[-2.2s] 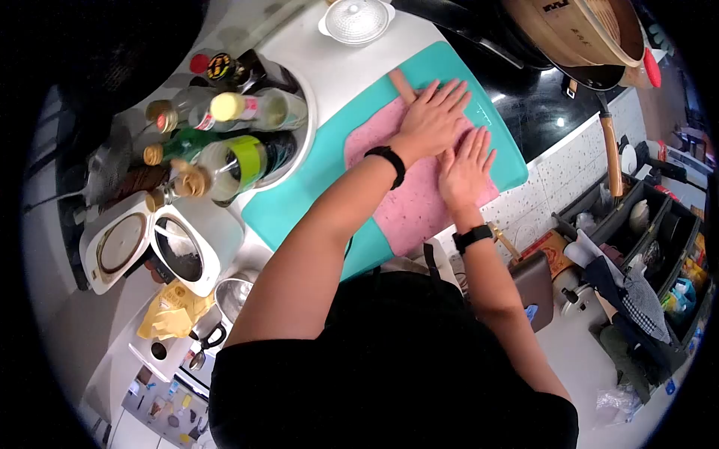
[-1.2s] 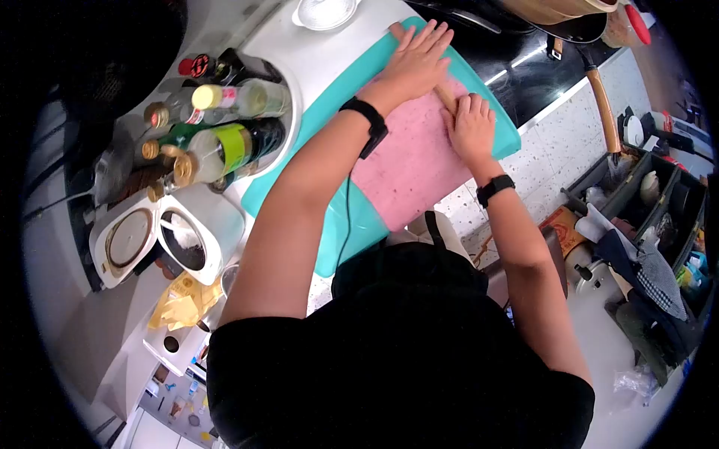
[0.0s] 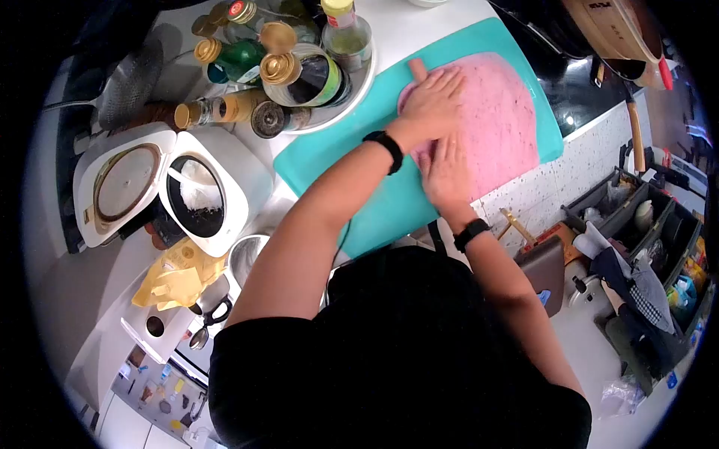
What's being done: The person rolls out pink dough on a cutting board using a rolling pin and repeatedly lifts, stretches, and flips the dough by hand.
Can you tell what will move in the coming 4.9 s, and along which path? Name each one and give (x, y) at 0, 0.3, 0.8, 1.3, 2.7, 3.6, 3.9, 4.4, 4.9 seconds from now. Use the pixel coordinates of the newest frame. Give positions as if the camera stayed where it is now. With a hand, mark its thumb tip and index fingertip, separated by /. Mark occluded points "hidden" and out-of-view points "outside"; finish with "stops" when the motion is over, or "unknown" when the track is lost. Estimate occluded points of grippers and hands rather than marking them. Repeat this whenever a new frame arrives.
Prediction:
pink dough sheet: (483, 123) (491, 128) (480, 136) (499, 146) (513, 151) (492, 162) (473, 148) (476, 147) (485, 145)
wooden rolling pin: (436, 129) (436, 138) (403, 149) (455, 154) (561, 128) (533, 120) (511, 143) (485, 166) (457, 181)
left hand: (459, 104)/(462, 79) (453, 105)/(458, 76) (412, 116)/(421, 83) (444, 134)/(453, 102) (589, 96)/(595, 83) (493, 140)/(508, 111) (527, 121)/(538, 100) (511, 137)/(524, 120) (471, 153)/(482, 128)
right hand: (426, 150)/(447, 127) (438, 143)/(463, 120) (391, 166)/(413, 137) (459, 181)/(464, 162) (553, 138)/(569, 132) (537, 152)/(545, 145) (521, 141)/(544, 129) (498, 154)/(519, 140) (460, 184)/(484, 166)

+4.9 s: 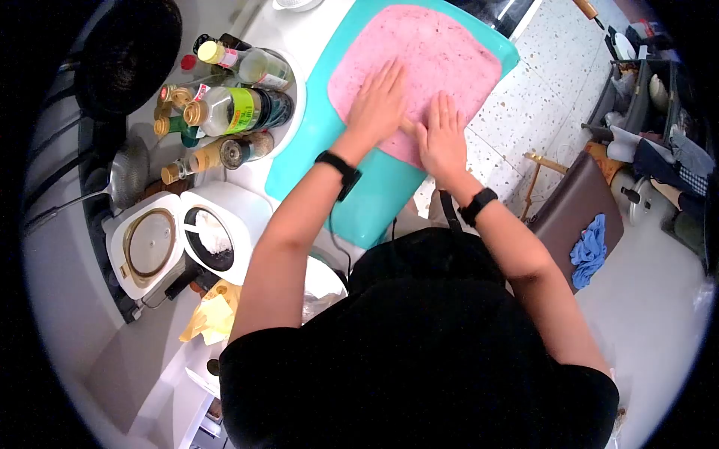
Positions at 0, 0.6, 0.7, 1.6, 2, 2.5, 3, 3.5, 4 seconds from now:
pink dough sheet: (416, 81) (412, 79) (413, 77) (414, 77) (408, 75) (402, 83) (398, 66) (412, 76) (422, 75)
wooden rolling pin: (407, 126) (385, 148) (384, 144) (421, 52) (441, 31) (405, 48) (376, 64) outside outside
left hand: (406, 95)/(403, 68) (368, 132)/(364, 106) (364, 128)/(358, 101) (421, 32)/(408, 13) outside (398, 17)/outside (334, 82)/(313, 67) (341, 80)/(330, 83) (359, 81)/(350, 84)
right hand: (415, 128)/(431, 101) (415, 180)/(405, 149) (416, 172)/(408, 145) (419, 67)/(427, 39) (446, 48)/(451, 28) (399, 60)/(406, 32) (389, 88)/(390, 70) outside (393, 7)/(386, 3)

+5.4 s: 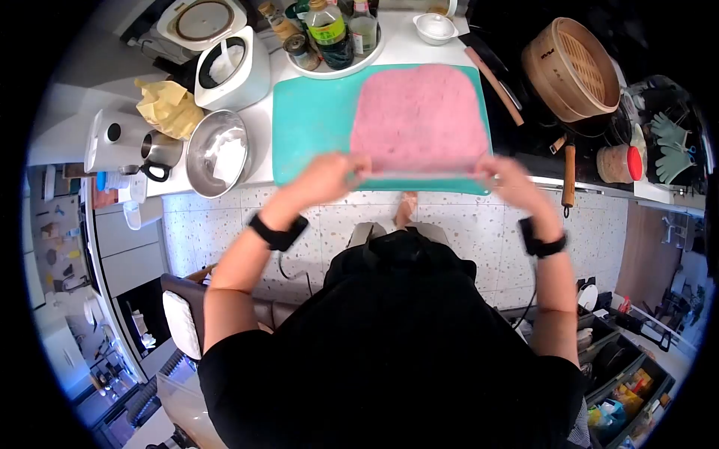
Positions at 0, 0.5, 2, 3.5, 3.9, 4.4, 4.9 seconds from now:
pink dough sheet: (419, 121) (414, 129) (415, 129) (418, 111) (422, 114) (434, 124) (431, 127)
wooden rolling pin: (495, 84) (495, 84) (490, 79) (436, 110) (451, 110) (413, 141) (450, 145)
left hand: (364, 179)/(369, 167) (374, 103)/(356, 93) (375, 91)/(368, 84) (450, 105)/(464, 92) (465, 92)/(482, 79) (413, 144)/(434, 133) (449, 146)/(469, 136)
right hand: (477, 179)/(480, 173) (462, 105)/(468, 103) (495, 92)/(505, 91) (427, 116)/(452, 120) (447, 122)/(461, 127) (395, 153)/(418, 155) (426, 159)/(452, 167)

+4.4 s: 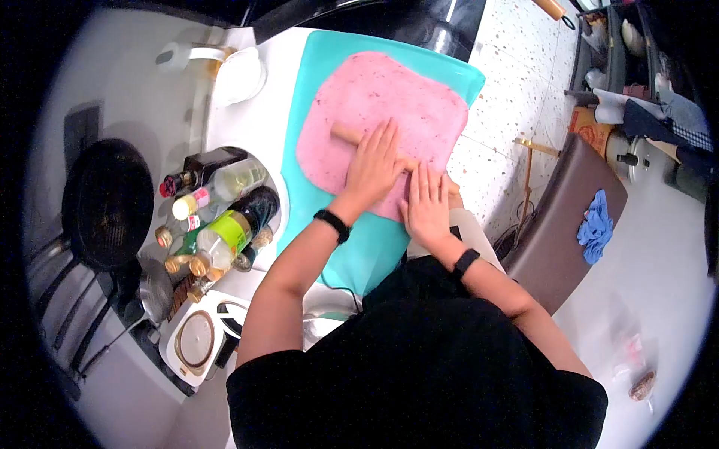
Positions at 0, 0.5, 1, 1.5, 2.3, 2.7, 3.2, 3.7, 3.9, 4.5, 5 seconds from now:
pink dough sheet: (384, 123) (389, 133) (386, 142) (384, 136) (421, 183) (505, 344) (444, 371) (379, 171) (377, 165) (401, 197) (459, 275)
wooden rolling pin: (399, 159) (419, 115) (415, 67) (379, 16) stops
left hand: (403, 160)/(397, 129) (422, 119)/(416, 86) (333, 110)/(302, 91) (303, 148)/(291, 151) (372, 252)/(365, 251) (424, 420)/(407, 408) (436, 422)/(422, 420) (399, 237)/(379, 245) (398, 225)/(383, 236) (429, 258)/(419, 259) (386, 355)/(365, 351)
right hand: (407, 186)/(418, 160) (426, 151)/(446, 122) (452, 83)/(456, 72) (363, 50)/(348, 33) (429, 92)/(436, 83) (588, 186)/(587, 167) (599, 206)/(592, 183) (336, 142)/(316, 146) (306, 154)/(288, 164) (322, 135)/(315, 132) (446, 46)/(448, 42)

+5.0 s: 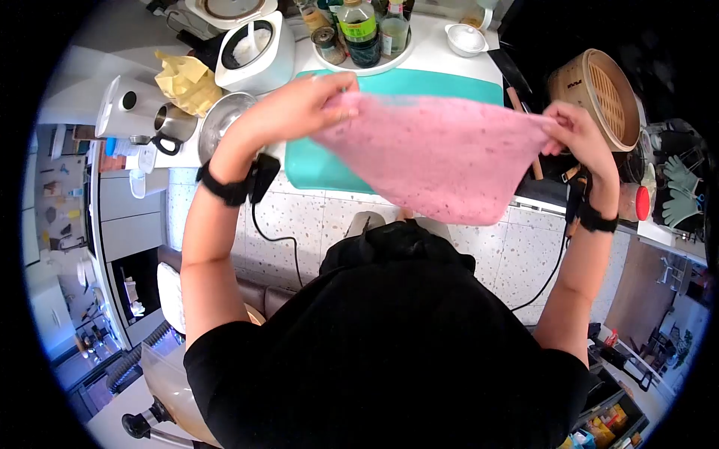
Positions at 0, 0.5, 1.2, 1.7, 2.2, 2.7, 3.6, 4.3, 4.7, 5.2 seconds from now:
pink dough sheet: (438, 152) (429, 118) (423, 140) (426, 141) (428, 144) (438, 151) (425, 133) (435, 136) (427, 137) (426, 140)
wooden rolling pin: (525, 132) (525, 132) (525, 132) (525, 132) (525, 132) (528, 125) (469, 130) (470, 118) (463, 146) (459, 173)
left hand: (357, 112)/(348, 100) (355, 162)/(362, 152) (393, 95)/(384, 92) (396, 110)/(392, 91) (455, 129)/(465, 113) (482, 113)/(481, 108) (435, 109)/(443, 92) (468, 106)/(463, 85) (447, 160)/(444, 139) (440, 174)/(442, 151)
right hand: (544, 122)/(545, 125) (506, 171)/(503, 164) (471, 109)/(481, 110) (473, 174)/(484, 175) (478, 192)/(485, 193) (532, 151)/(543, 150) (461, 163)/(470, 160) (485, 108)/(502, 97) (473, 168)/(487, 151) (466, 184)/(478, 164)

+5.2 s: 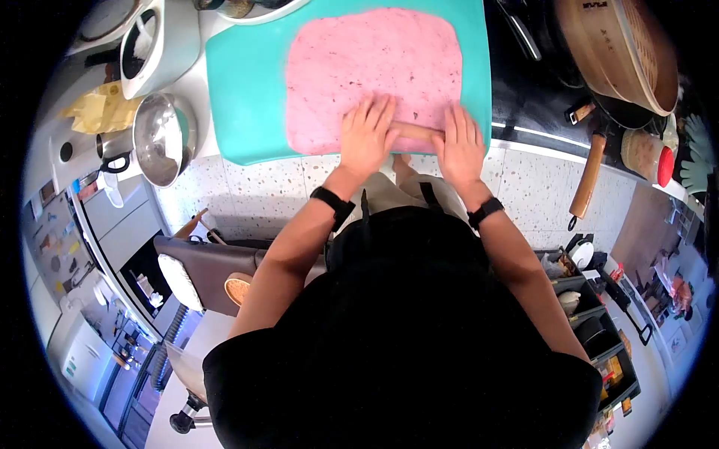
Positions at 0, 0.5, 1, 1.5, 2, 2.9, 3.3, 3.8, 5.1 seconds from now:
pink dough sheet: (374, 81) (367, 78) (361, 66) (370, 62) (372, 74) (370, 78) (350, 109) (174, 161) (369, 79)
wooden rolling pin: (416, 131) (377, 81) (359, 2) outside outside (490, 20) (490, 20) (490, 20) (360, 62)
left hand: (395, 127)/(393, 98) (347, 98)/(345, 73) outside outside (312, 20)/(303, 17) (321, 24)/(312, 24) (267, 92)/(268, 88) unknown
right hand: (435, 135)/(450, 106) (417, 98)/(423, 68) outside outside (421, 7)/outside (436, 16)/(441, 9) (475, 82)/(483, 85) unknown

